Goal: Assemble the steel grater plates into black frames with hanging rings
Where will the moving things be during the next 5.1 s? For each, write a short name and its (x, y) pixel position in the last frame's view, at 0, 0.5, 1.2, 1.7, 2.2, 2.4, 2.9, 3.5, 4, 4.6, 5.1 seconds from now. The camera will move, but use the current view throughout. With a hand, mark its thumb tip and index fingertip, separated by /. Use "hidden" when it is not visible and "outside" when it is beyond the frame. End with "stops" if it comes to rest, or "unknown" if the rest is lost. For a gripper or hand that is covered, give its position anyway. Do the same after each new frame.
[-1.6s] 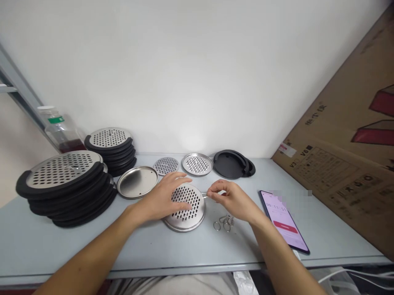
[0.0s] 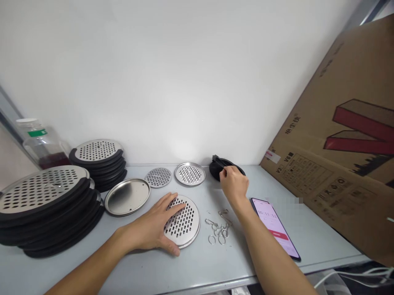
round perforated steel grater plate: (180, 221) (180, 221) (180, 221) (175, 222) (189, 214) (197, 209) (202, 202) (186, 216) (188, 216) (180, 220) (180, 218)
round black plastic frame: (225, 168) (181, 178) (169, 188) (167, 187) (166, 187) (166, 194) (171, 217) (171, 221) (175, 223) (176, 223) (178, 221)
left hand: (175, 257)/(183, 204) (177, 229)/(174, 180) (159, 181)/(161, 182) (158, 179)/(160, 178) (160, 180)/(160, 177) (162, 184)/(157, 176) (165, 208)/(161, 192) (169, 247)/(169, 198) (170, 260)/(183, 212) (169, 258)/(176, 220) (170, 257)/(174, 196)
right hand: (226, 170)/(224, 171) (202, 190)/(199, 192) (187, 213)/(193, 191) (176, 264)/(174, 202) (190, 244)/(186, 198) (201, 234)/(196, 194) (203, 226)/(202, 188) (192, 256)/(187, 200) (209, 238)/(197, 197) (198, 243)/(190, 200) (197, 239)/(190, 196)

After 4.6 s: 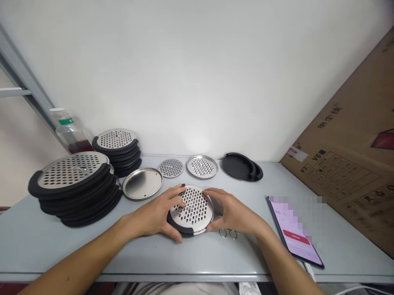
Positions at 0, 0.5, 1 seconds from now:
left hand: (179, 243)/(187, 210) (181, 242)/(186, 187) (181, 239)/(184, 182)

